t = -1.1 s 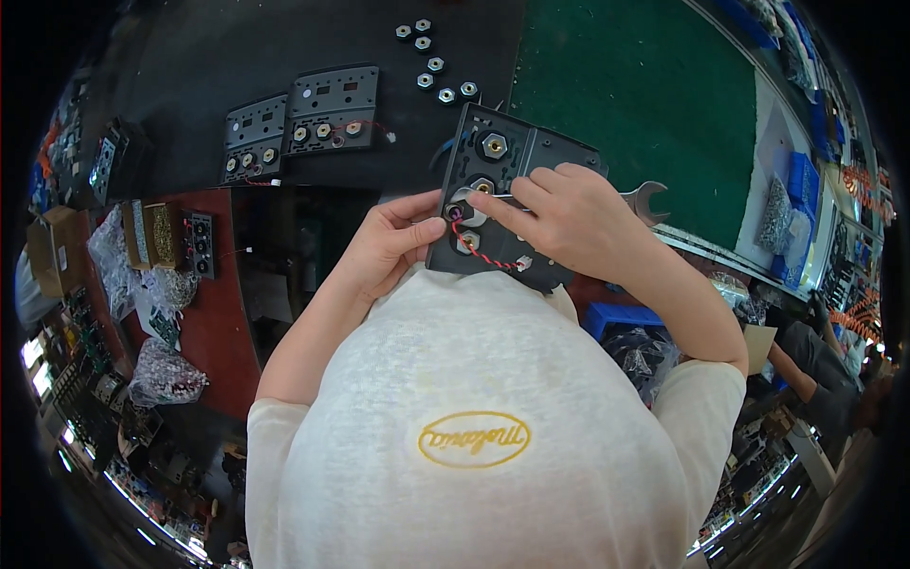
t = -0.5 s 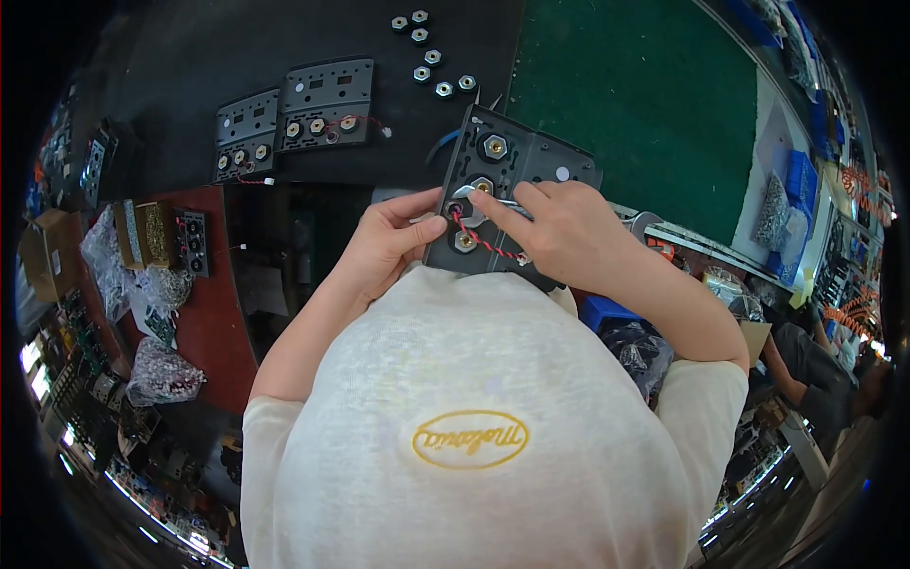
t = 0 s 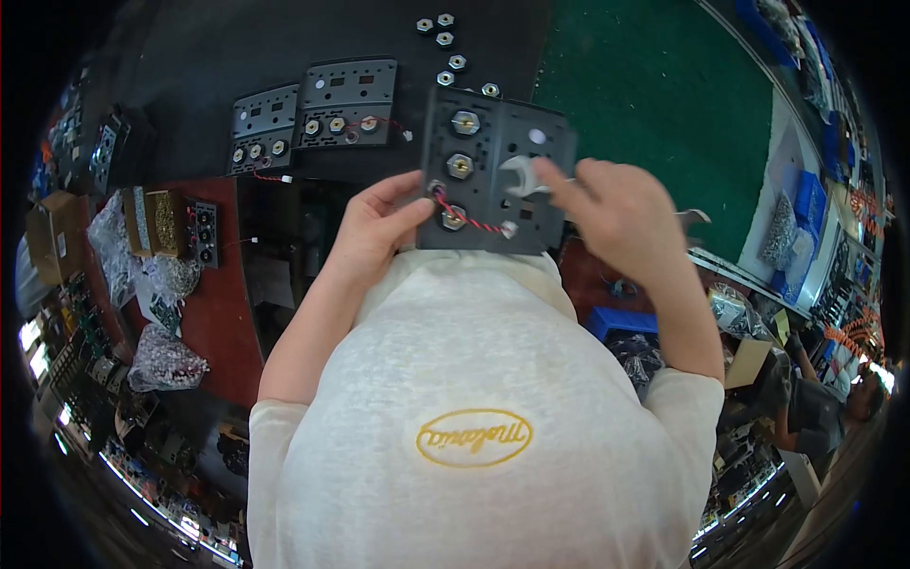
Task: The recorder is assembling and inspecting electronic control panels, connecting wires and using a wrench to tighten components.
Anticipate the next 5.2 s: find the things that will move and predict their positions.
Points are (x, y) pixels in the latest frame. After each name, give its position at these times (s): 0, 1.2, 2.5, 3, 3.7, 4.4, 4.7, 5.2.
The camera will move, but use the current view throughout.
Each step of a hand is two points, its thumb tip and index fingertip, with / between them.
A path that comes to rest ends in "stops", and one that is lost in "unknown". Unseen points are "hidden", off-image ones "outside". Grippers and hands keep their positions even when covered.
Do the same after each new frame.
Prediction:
grey control panel with red dials and three sockets: (496, 174) (451, 192) (432, 210) (384, 124) (411, 107) (381, 105) (381, 110) (385, 132)
silver open-end wrench: (606, 195) (499, 197) (471, 229) (588, 139) (579, 140) stops
left hand: (430, 208)/(432, 178) (381, 222)/(395, 196) (384, 250)/(392, 212) (333, 181)/(334, 138) (308, 137)/(286, 91) (314, 135)/(345, 120) (312, 134)/(346, 117) (343, 158)/(363, 143)
right hand: (574, 202)/(548, 166) (482, 220)/(419, 198) (460, 249)/(413, 213) (576, 134)/(589, 116) (496, 129)/(480, 100) (452, 139)/(446, 105) (450, 146)/(443, 114) (420, 193)/(403, 168)

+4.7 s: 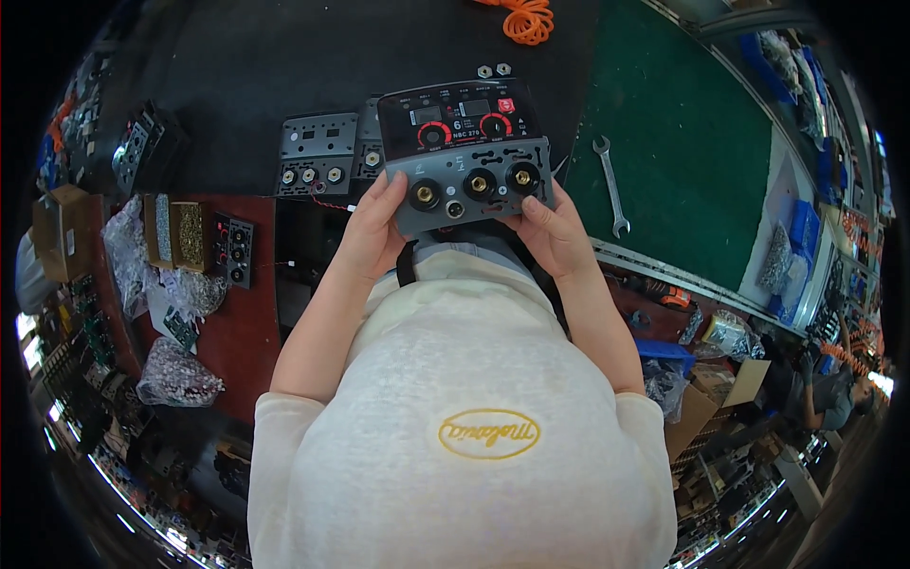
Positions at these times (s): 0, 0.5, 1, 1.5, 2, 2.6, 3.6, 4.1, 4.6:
grey control panel with red dials and three sockets: (464, 156) (468, 176) (426, 170) (219, 209) (211, 215) (223, 200) (257, 324) (267, 315) (226, 320)
left hand: (398, 171)/(426, 157) (424, 197)/(439, 184) (382, 202)/(402, 189) (203, 244)/(218, 223) (196, 244)/(206, 226) (209, 227)/(217, 214) (248, 353)/(250, 341) (256, 341)/(259, 339) (185, 274)/(170, 268)
right hand: (526, 197)/(513, 165) (494, 235)/(487, 213) (450, 222)/(439, 204) (371, 162)/(367, 153) (398, 172)/(398, 166) (381, 148)/(403, 147) (402, 127)/(423, 115) (428, 101)/(443, 99) (565, 185)/(572, 182)

